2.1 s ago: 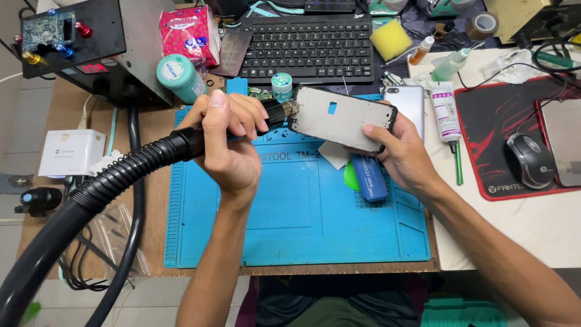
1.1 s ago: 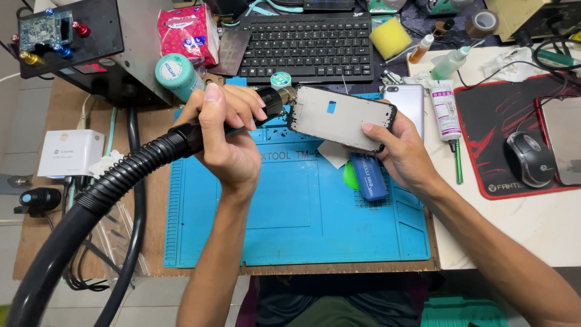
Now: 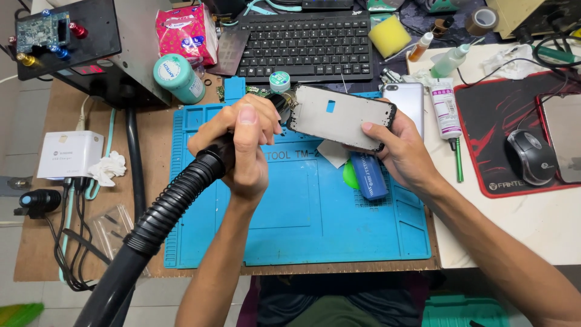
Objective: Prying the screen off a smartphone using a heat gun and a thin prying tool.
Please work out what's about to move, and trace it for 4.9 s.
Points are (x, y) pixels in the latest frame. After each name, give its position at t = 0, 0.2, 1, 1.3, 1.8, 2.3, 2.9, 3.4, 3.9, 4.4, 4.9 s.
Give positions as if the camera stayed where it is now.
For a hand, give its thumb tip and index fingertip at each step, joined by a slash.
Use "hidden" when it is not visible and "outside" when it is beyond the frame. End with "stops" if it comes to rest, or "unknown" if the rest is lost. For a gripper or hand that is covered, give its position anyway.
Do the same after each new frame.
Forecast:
black hot air gun with hose: (222, 153) (219, 161) (208, 176) (209, 180) (206, 178) (204, 169) (211, 151) (214, 146) (221, 147) stops
left hand: (249, 108)/(264, 146) (247, 115)/(263, 152) (235, 133)/(251, 171) (237, 137)/(251, 175) (234, 135)/(250, 174) (231, 124)/(248, 162) (239, 106)/(255, 146) (240, 98)/(258, 138) (249, 100)/(266, 139) (250, 100)/(267, 141) (247, 103)/(263, 144)

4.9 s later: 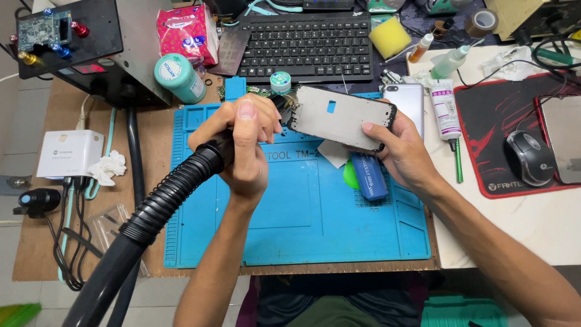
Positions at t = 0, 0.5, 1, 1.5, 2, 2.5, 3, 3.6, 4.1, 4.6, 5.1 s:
black hot air gun with hose: (221, 150) (220, 155) (220, 159) (217, 164) (212, 174) (208, 177) (207, 166) (206, 154) (207, 149) (213, 144) (215, 142)
left hand: (250, 102)/(266, 144) (248, 108)/(264, 149) (249, 114)/(262, 154) (246, 119)/(259, 160) (241, 130)/(254, 169) (239, 133)/(251, 175) (234, 123)/(250, 163) (230, 108)/(248, 150) (231, 103)/(250, 144) (237, 97)/(255, 138) (239, 94)/(259, 135)

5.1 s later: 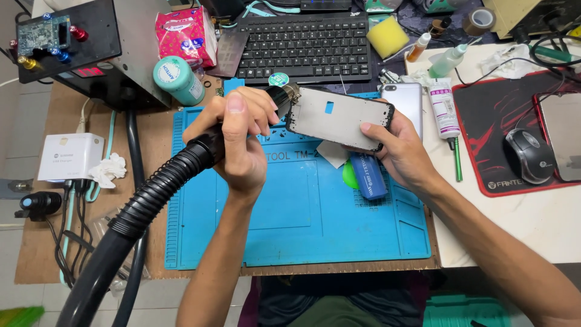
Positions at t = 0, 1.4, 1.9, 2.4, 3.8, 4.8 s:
black hot air gun with hose: (212, 144) (210, 149) (212, 148) (212, 151) (213, 157) (215, 161)
left hand: (236, 96)/(257, 136) (235, 102)/(255, 142) (237, 102)/(256, 142) (238, 104)/(256, 145) (241, 109)/(258, 152) (244, 113)/(260, 155)

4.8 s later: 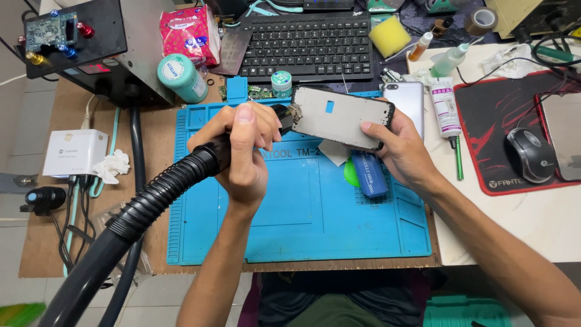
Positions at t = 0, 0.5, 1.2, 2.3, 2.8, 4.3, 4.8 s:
black hot air gun with hose: (219, 153) (219, 153) (208, 168) (221, 154) (224, 148) (210, 147) (204, 148)
left hand: (248, 107)/(263, 149) (247, 107)/(262, 149) (235, 123)/(251, 163) (251, 108)/(265, 149) (252, 100)/(268, 143) (234, 103)/(254, 142) (230, 102)/(249, 142)

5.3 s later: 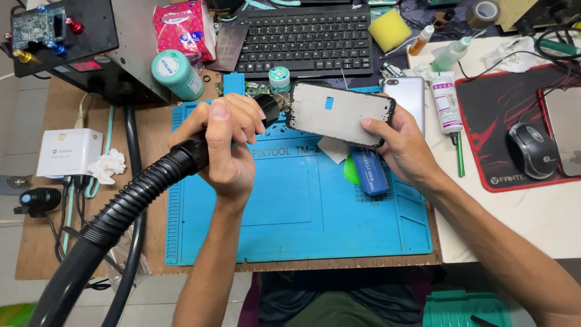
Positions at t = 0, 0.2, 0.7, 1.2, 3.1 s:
black hot air gun with hose: (196, 152) (195, 159) (166, 157) (41, 157) outside
smartphone frame with silver plate: (340, 114) (341, 115) (335, 118) (311, 162) (288, 162)
left hand: (222, 103)/(243, 146) (218, 113)/(240, 154) (128, 162)/(189, 140) outside/(58, 132) outside
right hand: (363, 118)/(358, 104) (364, 119)/(358, 104) (358, 122)/(352, 102) (321, 132)/(317, 114) (191, 263)/(183, 224)

